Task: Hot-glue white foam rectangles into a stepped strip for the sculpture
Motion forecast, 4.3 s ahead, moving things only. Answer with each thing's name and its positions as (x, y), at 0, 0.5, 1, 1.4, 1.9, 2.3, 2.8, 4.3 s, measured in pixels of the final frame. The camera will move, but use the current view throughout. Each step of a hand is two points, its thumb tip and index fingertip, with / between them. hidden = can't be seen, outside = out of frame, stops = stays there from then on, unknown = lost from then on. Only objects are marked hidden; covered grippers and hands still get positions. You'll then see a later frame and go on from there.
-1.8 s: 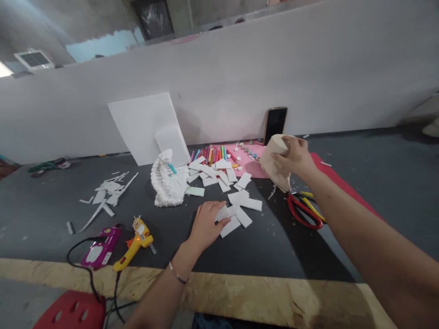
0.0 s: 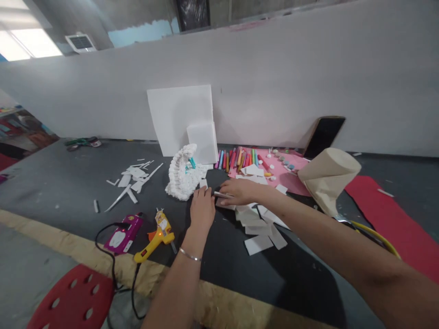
pile of white foam rectangles: (251, 210) (244, 215) (249, 216) (255, 211) (254, 212) (255, 212) (252, 211) (256, 212)
pale green foam rectangle: (247, 217) (250, 225) (250, 225) (250, 225) (250, 225) (250, 226) (252, 226) (257, 230)
left hand: (212, 196)/(213, 189) (208, 195)/(207, 185) (207, 193)/(204, 184) (225, 195)/(226, 188) (215, 170)/(217, 167) (231, 174)/(233, 166) (252, 219)/(250, 198) (240, 263)/(241, 268)
right hand: (221, 203)/(221, 198) (206, 179)/(207, 168) (214, 192)/(220, 176) (250, 174)/(245, 169) (245, 175)/(244, 176) (252, 186)/(247, 184) (264, 193)/(259, 180) (294, 268)/(285, 253)

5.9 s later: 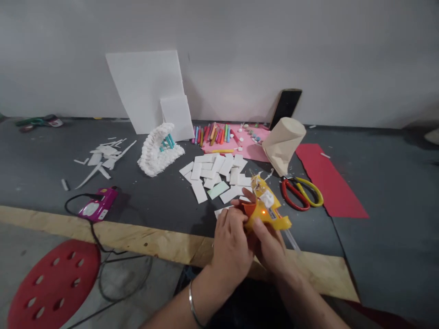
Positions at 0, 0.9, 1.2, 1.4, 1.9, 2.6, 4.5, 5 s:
yellow hot glue gun: (265, 207) (271, 197) (266, 201) (271, 197) (270, 200) (270, 204) (258, 243) (254, 244)
white foam staircase sculpture: (159, 151) (159, 151) (159, 151) (159, 151) (159, 151) (159, 153) (175, 167) (175, 167)
white foam rectangle: (222, 213) (226, 214) (226, 214) (224, 209) (223, 207) (221, 209) (234, 217) (233, 215)
left hand: (252, 224)/(249, 223) (223, 230)/(219, 209) (217, 223)/(221, 215) (217, 218)/(221, 208) (215, 215)/(217, 206) (142, 157)/(143, 157) (223, 224)/(225, 215) (223, 224)/(225, 214)
right hand: (250, 216)/(238, 197) (269, 185)/(256, 199) (260, 191)/(252, 207) (264, 193)/(256, 209) unknown

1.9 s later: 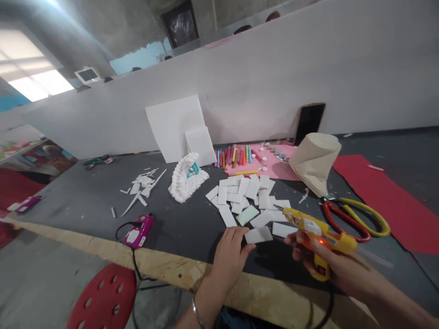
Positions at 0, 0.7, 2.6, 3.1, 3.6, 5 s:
yellow hot glue gun: (317, 230) (314, 236) (302, 272) (295, 271) (293, 270) (300, 267)
white foam staircase sculpture: (187, 179) (189, 178) (206, 193) stops
white foam rectangle: (259, 235) (257, 238) (274, 247) (272, 245) (270, 244) (269, 242)
left hand: (250, 243)/(250, 232) (175, 183)/(175, 183) (261, 254)/(262, 243) (260, 253)/(262, 242) (258, 252)/(263, 242) (266, 254)/(262, 242)

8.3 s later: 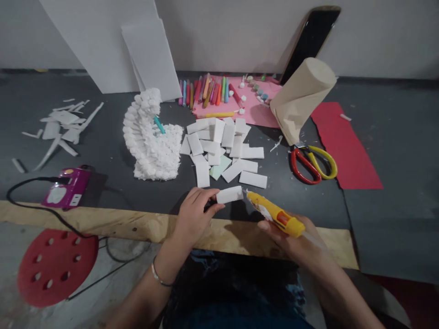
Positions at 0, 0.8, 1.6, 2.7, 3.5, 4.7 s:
yellow hot glue gun: (275, 214) (293, 187) (292, 188) (293, 187) (289, 184) (277, 190)
white foam rectangle: (202, 175) (202, 174) (198, 185) (224, 184) (226, 185) (220, 191)
left hand: (225, 204)/(220, 193) (204, 185)/(197, 185) (192, 195)/(194, 191) (218, 192)/(221, 185) (219, 193)/(222, 185) (214, 200)/(215, 191)
right hand: (260, 223)/(274, 233) (284, 185)/(274, 195) (283, 186)/(269, 196) (283, 186)/(267, 195) (277, 183)/(263, 189) (263, 195)/(252, 194)

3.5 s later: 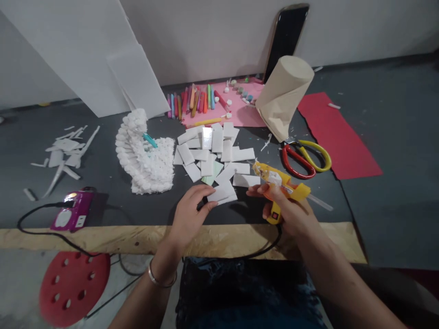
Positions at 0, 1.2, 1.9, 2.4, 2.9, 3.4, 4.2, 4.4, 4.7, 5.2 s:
yellow hot glue gun: (279, 184) (268, 192) (268, 191) (268, 191) (268, 191) (269, 191) (268, 196) (265, 195) stops
right hand: (266, 185)/(256, 191) (255, 198)/(246, 198) (255, 196)/(246, 198) (255, 196)/(245, 198) (255, 196)/(245, 196) (256, 198)/(245, 198) (251, 204)/(244, 202) (249, 204)/(241, 204) stops

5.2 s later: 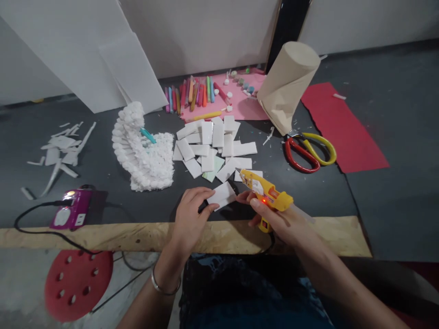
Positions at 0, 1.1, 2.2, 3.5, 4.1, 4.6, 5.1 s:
yellow hot glue gun: (266, 190) (265, 191) (265, 192) (279, 185) (277, 184) (275, 184) (272, 184)
white foam rectangle: (225, 200) (224, 200) (227, 197) (229, 208) stops
left hand: (215, 201)/(215, 194) (214, 199)/(216, 192) (222, 209)/(226, 195) (212, 208)/(210, 189) (219, 203)/(222, 197) (219, 204)/(221, 197) (219, 201)/(223, 200)
right hand: (249, 199)/(241, 198) (248, 199)/(240, 197) (249, 199)/(241, 200) (251, 198)/(255, 190) unknown

